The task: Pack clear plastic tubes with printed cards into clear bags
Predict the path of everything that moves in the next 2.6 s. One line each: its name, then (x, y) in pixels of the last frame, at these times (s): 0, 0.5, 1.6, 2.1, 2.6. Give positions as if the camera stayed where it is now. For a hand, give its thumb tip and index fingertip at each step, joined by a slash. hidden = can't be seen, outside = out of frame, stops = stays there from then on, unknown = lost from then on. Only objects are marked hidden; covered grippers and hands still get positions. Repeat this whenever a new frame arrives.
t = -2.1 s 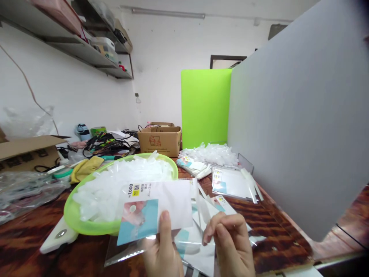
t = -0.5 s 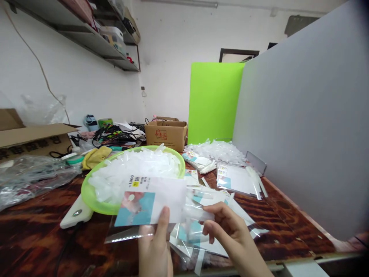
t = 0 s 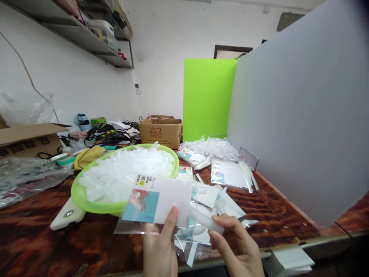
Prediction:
clear bag with printed card: (157, 203) (166, 204) (185, 203) (193, 210) (216, 261)
clear plastic tube: (206, 222) (203, 230) hidden hidden hidden
left hand: (174, 202)/(158, 193) (181, 212)/(167, 195) (182, 207)/(183, 193) (187, 201)/(178, 195) (187, 217)/(194, 219)
right hand: (212, 232)/(212, 223) (206, 240)/(205, 229) (205, 211)/(201, 204) (216, 206)/(213, 199) (248, 181)/(252, 183)

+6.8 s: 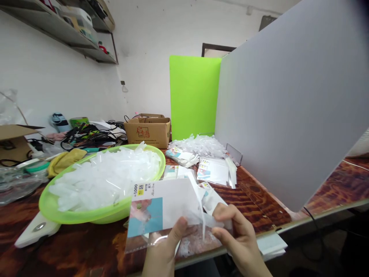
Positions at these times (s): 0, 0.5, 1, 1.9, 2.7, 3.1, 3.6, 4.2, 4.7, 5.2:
clear bag with printed card: (164, 209) (176, 216) (172, 220) (176, 191) hidden hidden hidden hidden hidden hidden
clear bag with printed card: hidden hidden hidden (213, 171) (216, 204) (195, 200) (187, 202) (178, 205) (179, 209) (176, 216)
clear bag with printed card: hidden hidden hidden hidden hidden (162, 190) (156, 194) (153, 196) (157, 200) (161, 189)
clear plastic tube: (212, 222) (189, 226) hidden hidden hidden hidden hidden hidden hidden hidden
clear plastic tube: hidden hidden hidden hidden hidden (231, 221) (234, 227) (219, 227) (225, 237) (218, 235)
left hand: (184, 215)/(177, 202) (193, 221)/(172, 200) (183, 217)/(165, 204) (192, 197)/(191, 191) (216, 203)/(203, 189) (198, 201)/(184, 189) (197, 202)/(173, 190) (190, 205)/(167, 192) (198, 213)/(180, 201) (181, 209)/(167, 200)
right hand: (216, 227)/(219, 224) (206, 227)/(200, 220) (188, 227)/(179, 219) (226, 182)/(226, 182) (284, 249)/(282, 218) (238, 227)/(232, 213) (243, 234)/(243, 231) (229, 232)/(226, 228) (217, 238)/(222, 231) (221, 233)/(217, 230)

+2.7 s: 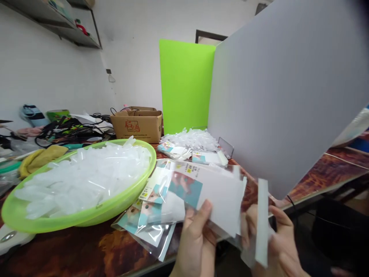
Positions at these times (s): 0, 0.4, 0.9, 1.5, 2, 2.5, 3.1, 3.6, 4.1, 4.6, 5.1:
clear bag with printed card: (208, 197) (187, 194) (180, 197) (170, 201) (171, 204) (169, 211) (170, 215) (174, 213) (172, 205) (181, 203) (193, 203)
clear bag with printed card: hidden (150, 188) (144, 193) (140, 195) (145, 199) (150, 187) (176, 180) (177, 182) (178, 181) (193, 185) (205, 188)
clear plastic tube: hidden (222, 215) (225, 220) (210, 221) (216, 231) (209, 229) (204, 236) hidden hidden hidden hidden
left hand: (207, 199)/(195, 184) (188, 198)/(175, 186) (187, 199)/(163, 188) (181, 202)/(156, 190) (189, 210)/(171, 198) (172, 206)/(158, 197) (195, 220)/(187, 210) (190, 216)/(168, 198) (187, 214)/(174, 198) (185, 216)/(184, 203) (197, 217)/(193, 204)
right hand: (273, 243)/(271, 210) (228, 221)/(223, 207) (233, 227)/(233, 224) (220, 226)/(217, 222) (208, 233)/(213, 225) (212, 227)/(208, 225) (210, 246)/(212, 242) (220, 235)/(218, 231) (200, 243)/(203, 253) (200, 240)/(200, 239) (206, 231)/(207, 217)

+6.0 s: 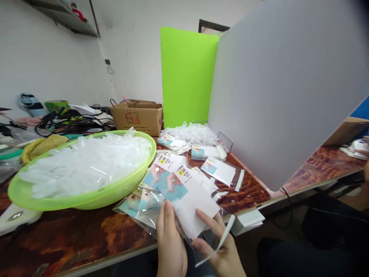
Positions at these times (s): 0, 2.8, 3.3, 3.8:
clear bag with printed card: (164, 175) hidden hidden (151, 193)
clear plastic tube: hidden hidden (185, 137) (200, 203)
right hand: (195, 237)/(197, 214) (189, 141)/(191, 138) (190, 140)/(187, 138) (211, 212)/(209, 209)

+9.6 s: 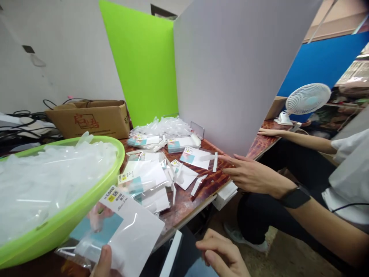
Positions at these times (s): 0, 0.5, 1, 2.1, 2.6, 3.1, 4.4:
clear bag with printed card: hidden (142, 218) (142, 180) (142, 209) (142, 209) hidden hidden
clear bag with printed card: (197, 158) (197, 158) (197, 158) (199, 159) (221, 170) (178, 191) (146, 218)
clear plastic tube: hidden hidden hidden (206, 168) (228, 185) (268, 212) (189, 210)
right hand: (206, 251)/(198, 244) (183, 249)/(181, 204) (181, 177)/(172, 178) (212, 167)/(207, 163) (236, 187)/(232, 178) (240, 210)/(231, 206) (193, 220)/(190, 204)

